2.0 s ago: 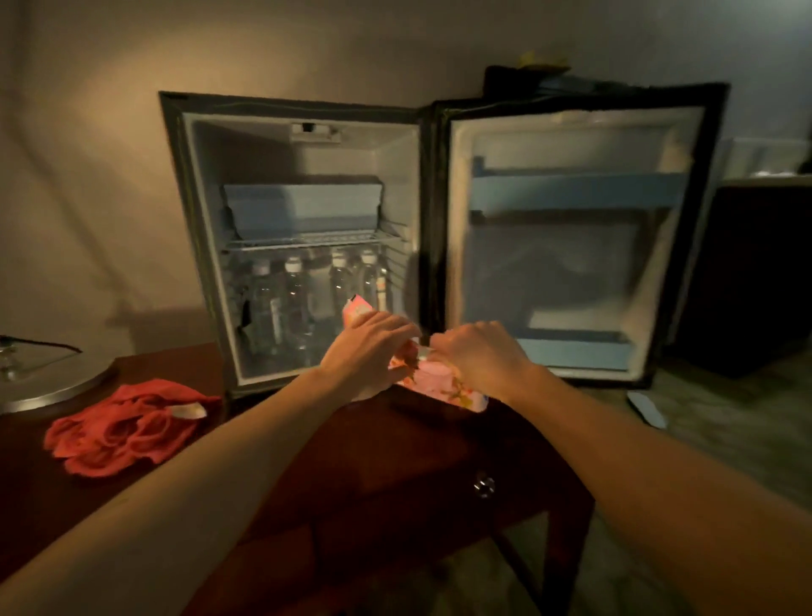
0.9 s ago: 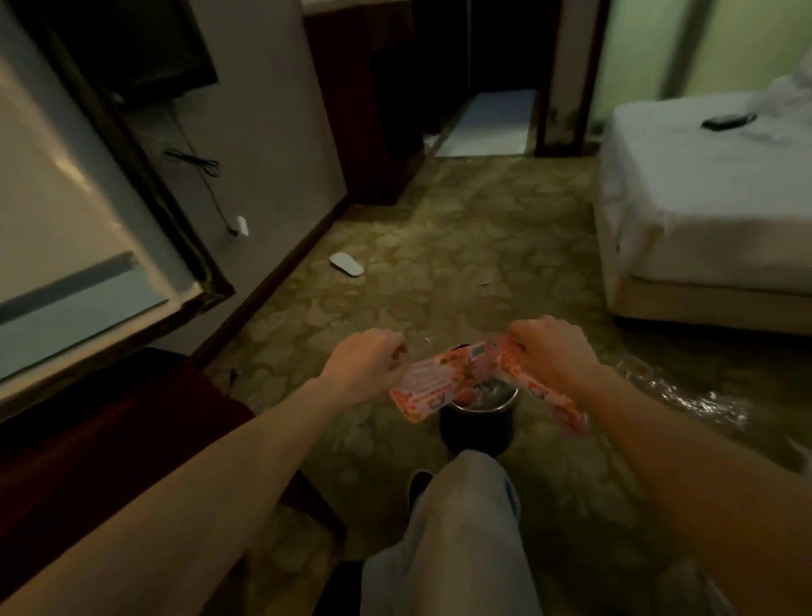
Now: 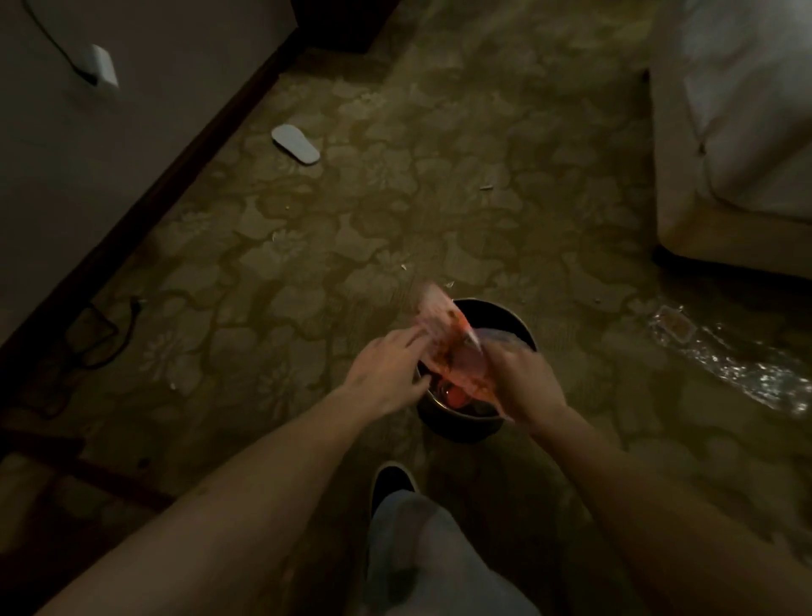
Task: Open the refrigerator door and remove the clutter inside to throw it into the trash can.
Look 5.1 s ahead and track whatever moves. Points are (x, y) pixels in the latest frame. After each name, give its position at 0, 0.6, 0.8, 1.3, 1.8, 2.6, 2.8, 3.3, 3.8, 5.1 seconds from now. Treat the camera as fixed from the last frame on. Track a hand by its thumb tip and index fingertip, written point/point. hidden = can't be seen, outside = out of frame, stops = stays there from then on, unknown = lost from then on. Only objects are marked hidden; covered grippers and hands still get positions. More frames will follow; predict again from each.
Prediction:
left hand: (434, 375)/(435, 330) (444, 379)/(440, 335) (451, 384)/(445, 344) (446, 379)/(441, 329) (367, 493)/(346, 391) unknown
right hand: (484, 384)/(476, 349) (475, 389)/(470, 335) (482, 396)/(478, 345) (479, 391)/(473, 339) (416, 461)/(405, 392) unknown

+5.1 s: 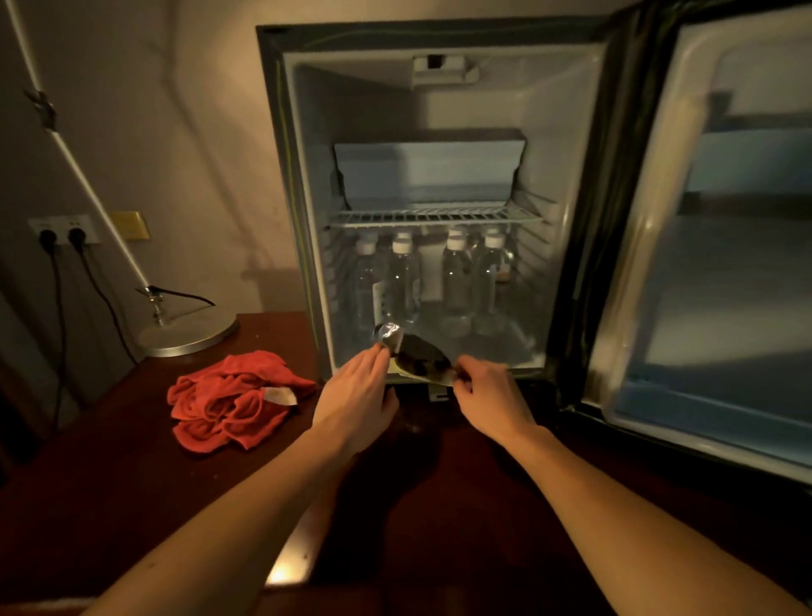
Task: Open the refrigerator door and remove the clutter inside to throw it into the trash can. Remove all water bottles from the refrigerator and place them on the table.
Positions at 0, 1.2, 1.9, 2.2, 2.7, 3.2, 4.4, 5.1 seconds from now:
dark foil snack packet: (416, 356) outside outside outside outside outside hidden hidden
left hand: (390, 394)/(388, 351) outside outside outside outside outside (624, 481)/(614, 393) (399, 321)/(376, 279)
right hand: (460, 379)/(455, 379) outside outside outside outside outside (684, 501)/(714, 418) (415, 329)/(436, 274)

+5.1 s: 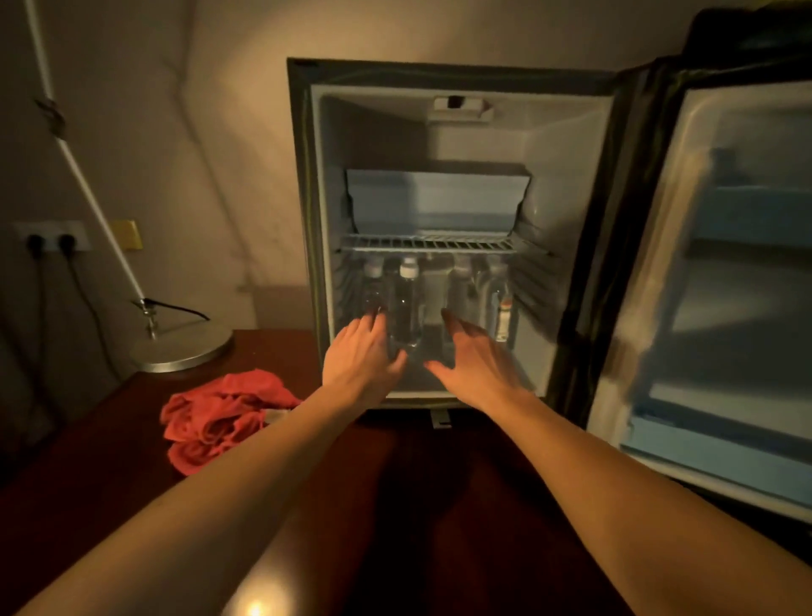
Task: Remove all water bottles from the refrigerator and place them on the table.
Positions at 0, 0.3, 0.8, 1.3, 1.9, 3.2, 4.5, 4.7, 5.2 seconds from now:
clear water bottle: (373, 292) (373, 292) (371, 308) (366, 338) (102, 437) (29, 430) (36, 424) stops
clear water bottle: (407, 302) (407, 302) (410, 301) (411, 340) (171, 430) (81, 385) stops
clear water bottle: (462, 292) (462, 292) (462, 292) (462, 292) (462, 292) (462, 292) (462, 292) (458, 306) (408, 333)
clear water bottle: (499, 305) (499, 305) (499, 305) (499, 305) (499, 305) (499, 305) (499, 305) (492, 303) (454, 335)
left hand: (408, 348)/(386, 305) (405, 332)/(370, 279) (388, 317)/(362, 287) (392, 344)/(363, 315) (100, 443)/(47, 423) (42, 438)/outside (475, 328)/(448, 307) (476, 323)/(446, 305) (436, 347)/(398, 331)
right hand: (423, 357)/(445, 302) (397, 328)/(414, 285) (391, 304)/(415, 295) (390, 342)/(418, 308) (121, 450)/(169, 378) (107, 414)/(141, 347) (481, 317)/(507, 298) (476, 316)/(503, 300) (430, 341)/(458, 318)

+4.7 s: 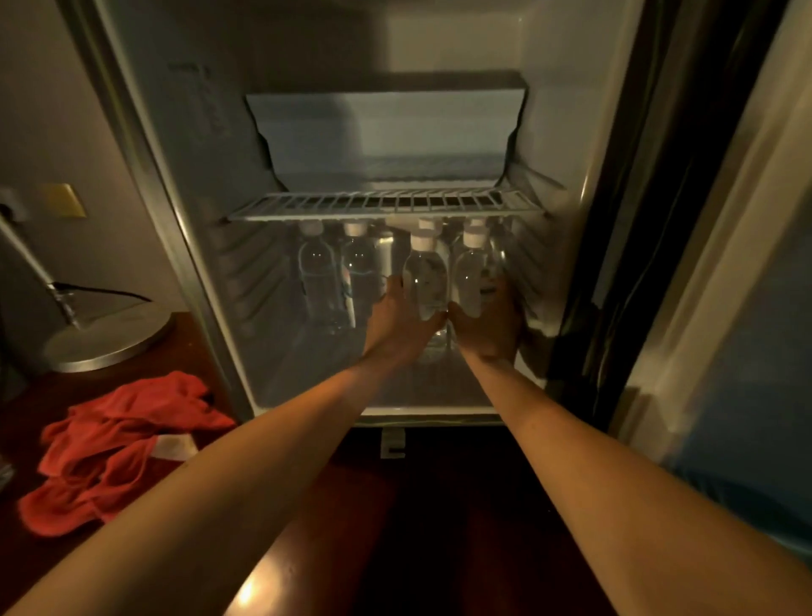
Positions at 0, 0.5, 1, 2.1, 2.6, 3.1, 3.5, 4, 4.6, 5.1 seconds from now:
clear water bottle: (425, 287) (326, 343) outside outside outside stops
clear water bottle: (473, 282) (400, 341) outside outside stops
clear water bottle: (320, 276) (320, 276) (320, 276) (320, 276) (320, 276) (320, 276) (320, 276) (319, 275) (302, 321) outside
clear water bottle: (362, 274) (362, 274) (362, 274) (362, 274) (362, 274) (362, 274) (362, 274) (356, 274) (358, 313) outside
left hand: (449, 311)/(412, 285) (363, 366)/(319, 336) outside outside outside (256, 452)/(233, 401) (366, 338)/(329, 312) (342, 267)/(317, 277) (325, 356)/(294, 335) outside
right hand: (451, 300)/(491, 276) (364, 351)/(410, 313) outside outside (5, 526)/(50, 440) (337, 429)/(364, 370) (382, 345)/(405, 305) (344, 296)/(360, 281) (330, 349)/(370, 321) outside/(24, 496)

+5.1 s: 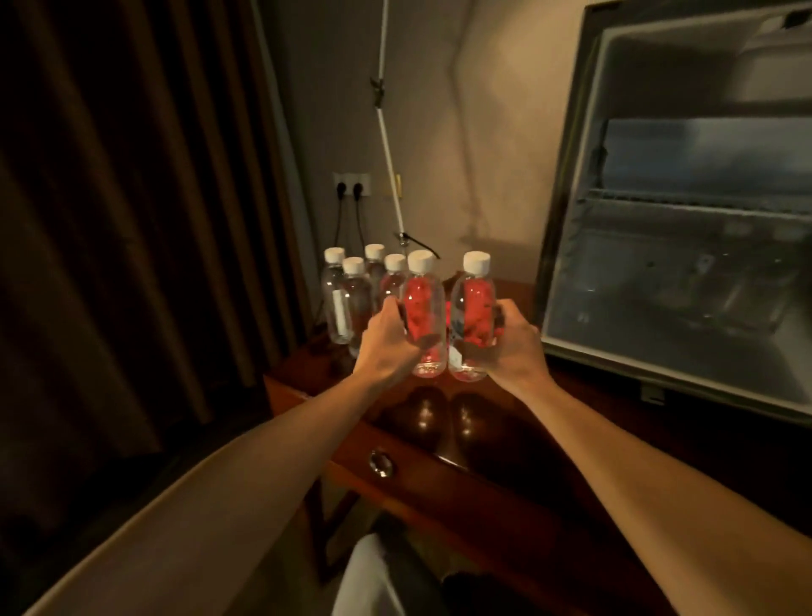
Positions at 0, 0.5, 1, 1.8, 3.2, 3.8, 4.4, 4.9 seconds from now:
clear water bottle: (424, 314) (290, 332) (281, 325) stops
clear water bottle: (473, 318) (327, 336) (313, 321) (315, 312) stops
clear water bottle: (723, 271) (723, 271) (723, 271) (723, 271) (704, 273) (573, 302) (354, 338) (342, 330)
clear water bottle: (772, 281) (772, 281) (772, 281) (772, 281) (756, 279) (613, 314) (404, 343) (382, 327)
left hand: (444, 330)/(412, 317) (303, 350)/(276, 327) (296, 343)/(267, 320) (443, 369)/(428, 345) (716, 300)/(685, 277) (595, 330)/(557, 303) (373, 361)/(342, 332) (369, 345)/(333, 330)
right hand: (448, 342)/(478, 318) (318, 364)/(338, 333) (298, 348)/(325, 334) (479, 370)/(491, 338) (720, 291)/(778, 282) (579, 332)/(612, 325) (386, 360)/(412, 339) (360, 346)/(387, 326)

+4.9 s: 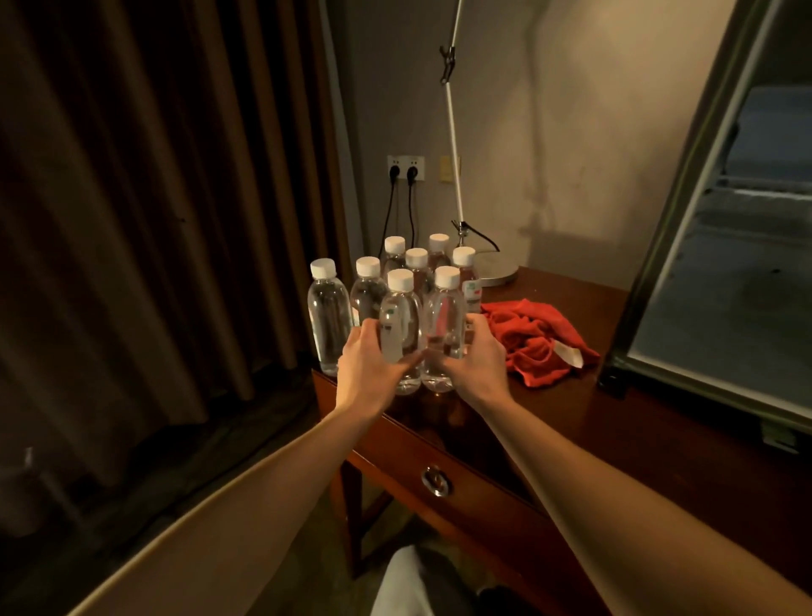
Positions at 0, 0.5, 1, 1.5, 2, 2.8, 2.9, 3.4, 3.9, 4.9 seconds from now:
left hand: (432, 350)/(390, 328) (431, 373)/(403, 355) (625, 407)/(592, 373) (792, 412)/(755, 340) outside outside outside unknown
right hand: (420, 349)/(450, 328) (478, 368)/(501, 344) (663, 402)/(691, 368) outside outside outside unknown

